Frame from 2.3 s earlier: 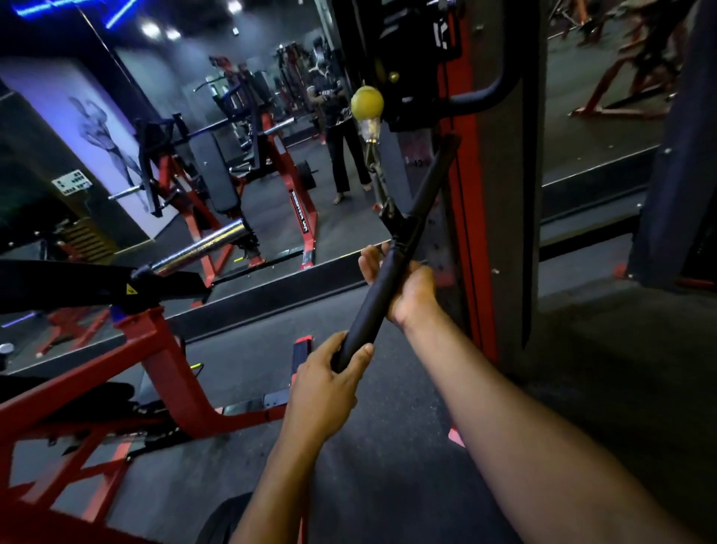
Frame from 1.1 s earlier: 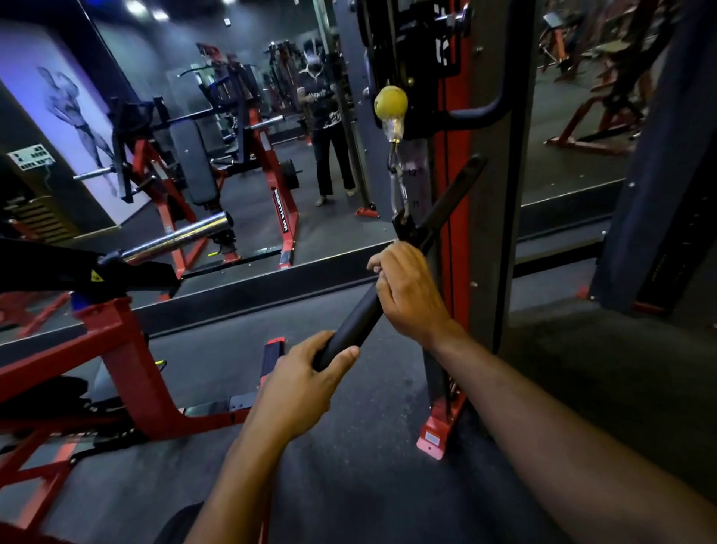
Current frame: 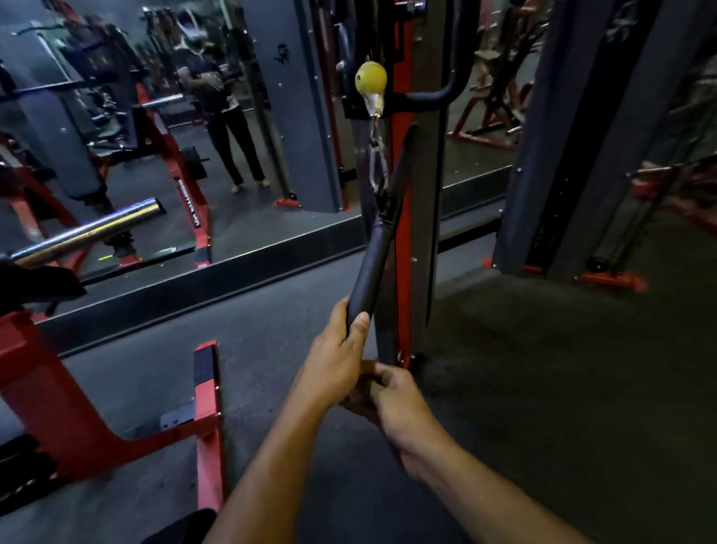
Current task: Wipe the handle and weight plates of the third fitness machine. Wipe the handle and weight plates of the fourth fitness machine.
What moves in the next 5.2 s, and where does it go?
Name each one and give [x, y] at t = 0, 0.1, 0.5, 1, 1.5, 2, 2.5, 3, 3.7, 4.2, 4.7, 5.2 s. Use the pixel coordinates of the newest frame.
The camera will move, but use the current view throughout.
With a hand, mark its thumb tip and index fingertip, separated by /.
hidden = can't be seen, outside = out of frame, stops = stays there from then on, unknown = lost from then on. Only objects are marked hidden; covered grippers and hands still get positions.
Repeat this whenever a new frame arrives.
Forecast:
crumpled grey cleaning cloth: [361, 393] [365, 387] [346, 410] [421, 353] [656, 282] outside outside outside outside outside outside outside
left hand: [361, 311]/[358, 295] [358, 313]/[355, 296] [349, 319]/[338, 295] [446, 339]/[428, 294] [656, 290]/[659, 257] outside outside outside outside outside outside outside
right hand: [364, 378]/[339, 371] [370, 366]/[343, 362] [358, 397]/[337, 389] [401, 330]/[392, 336] [669, 290]/[659, 277] outside outside outside outside outside outside outside

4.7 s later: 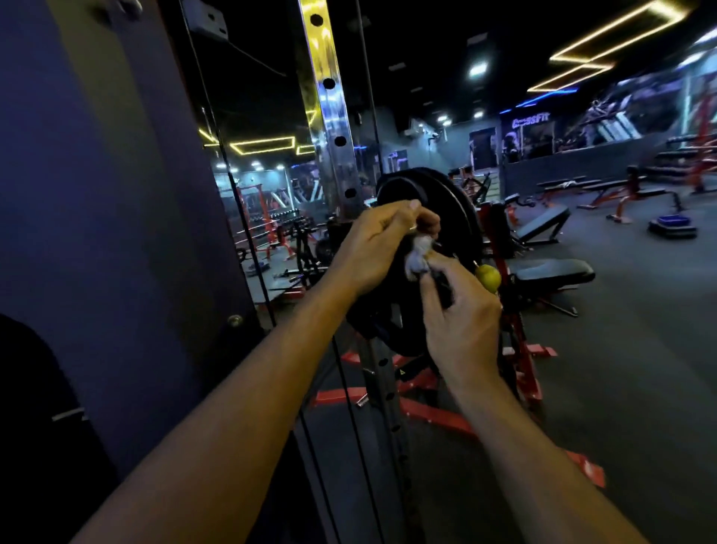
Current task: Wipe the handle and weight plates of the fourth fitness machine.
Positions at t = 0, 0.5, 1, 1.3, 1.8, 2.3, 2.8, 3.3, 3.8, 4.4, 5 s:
crumpled grey cleaning cloth: [419, 257] [428, 238] [433, 300] [414, 268] [419, 243] [427, 260] [422, 317] [412, 317] [407, 258] [425, 235] [430, 256]
left hand: [407, 201]/[428, 223] [410, 203]/[428, 226] [409, 208]/[429, 225] [406, 207]/[433, 203] [406, 205]/[431, 201] [404, 206]/[430, 205] [404, 205]/[431, 206] [397, 201]/[437, 211] [397, 204]/[435, 205] [397, 210]/[428, 200] [394, 208]/[423, 202]
right hand: [426, 275]/[426, 256] [435, 244]/[433, 229] [442, 319]/[434, 312] [417, 281]/[412, 265] [424, 255]/[416, 239] [430, 274]/[427, 256] [435, 331]/[425, 319] [429, 328]/[418, 320] [429, 272]/[415, 259] [425, 252]/[414, 232] [428, 209]/[396, 217]

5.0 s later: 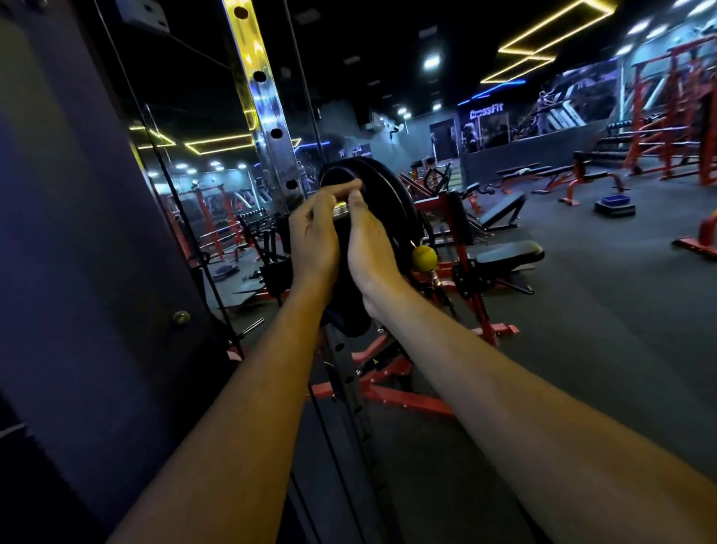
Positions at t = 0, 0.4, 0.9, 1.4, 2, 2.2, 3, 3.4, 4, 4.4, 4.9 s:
crumpled grey cleaning cloth: [362, 238] [367, 251] [356, 225] hidden hidden hidden [355, 259] [349, 217] [354, 201] [366, 276] [366, 276]
left hand: [326, 195]/[354, 187] [327, 197]/[361, 199] [323, 198]/[352, 201] [352, 165]/[356, 183] [341, 170]/[351, 184] [340, 170]/[348, 185] [341, 170]/[350, 193] [339, 169]/[346, 194] [325, 183]/[337, 187] [328, 197]/[343, 183] [323, 197]/[341, 187]
right hand: [353, 193]/[328, 203] [362, 257]/[341, 259] [356, 231]/[358, 208] [340, 206]/[323, 235] [336, 202]/[313, 211] [348, 212]/[314, 241] [364, 254]/[355, 242] [359, 220]/[346, 191] [361, 210]/[363, 198] [370, 279]/[374, 271] [370, 269]/[366, 267]

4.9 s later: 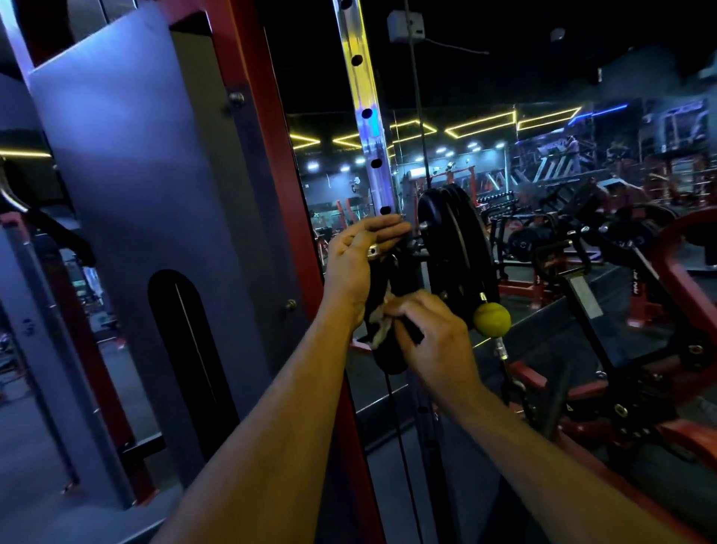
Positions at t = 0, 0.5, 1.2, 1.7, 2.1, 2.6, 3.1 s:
crumpled grey cleaning cloth: [382, 322] [374, 273] [371, 273] [391, 360] [420, 328] [413, 340] [411, 339]
left hand: [369, 235]/[394, 224] [371, 236]/[394, 232] [367, 237]/[394, 234] [364, 239]/[390, 243] stops
right hand: [390, 316]/[387, 312] [385, 277]/[384, 272] [382, 277]/[380, 270] [400, 364]/[396, 358] [424, 338]/[417, 328] [413, 358]/[407, 363] [406, 344]/[401, 346]

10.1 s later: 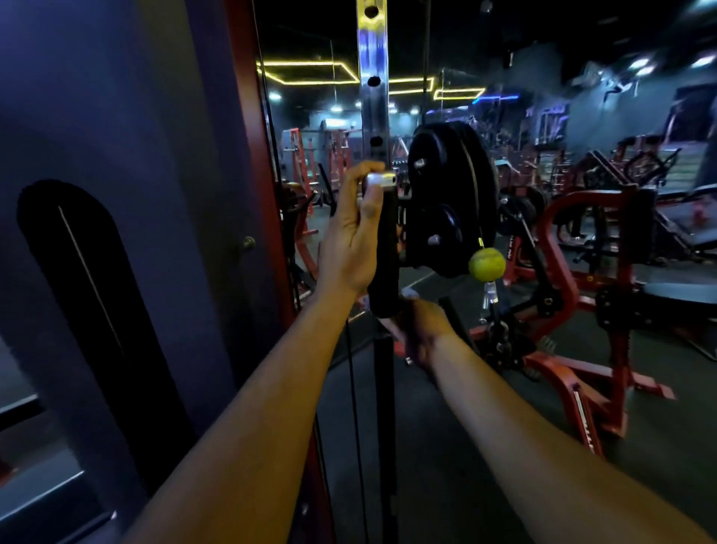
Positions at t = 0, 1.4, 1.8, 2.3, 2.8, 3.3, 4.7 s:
crumpled grey cleaning cloth: [406, 298] [367, 290] [369, 289] [378, 315] [367, 295] [368, 301] [353, 318]
left hand: [379, 181]/[388, 167] [335, 206]/[339, 202] [338, 210]/[346, 212] [339, 211]/[346, 209] [341, 213]/[344, 214] [342, 214]/[342, 211] [350, 242]/[350, 192]
right hand: [395, 307]/[391, 297] [372, 295]/[382, 288] [376, 295]/[380, 289] [388, 321]/[384, 311] [371, 306]/[366, 293] [373, 314]/[371, 303] [356, 333]/[356, 317]

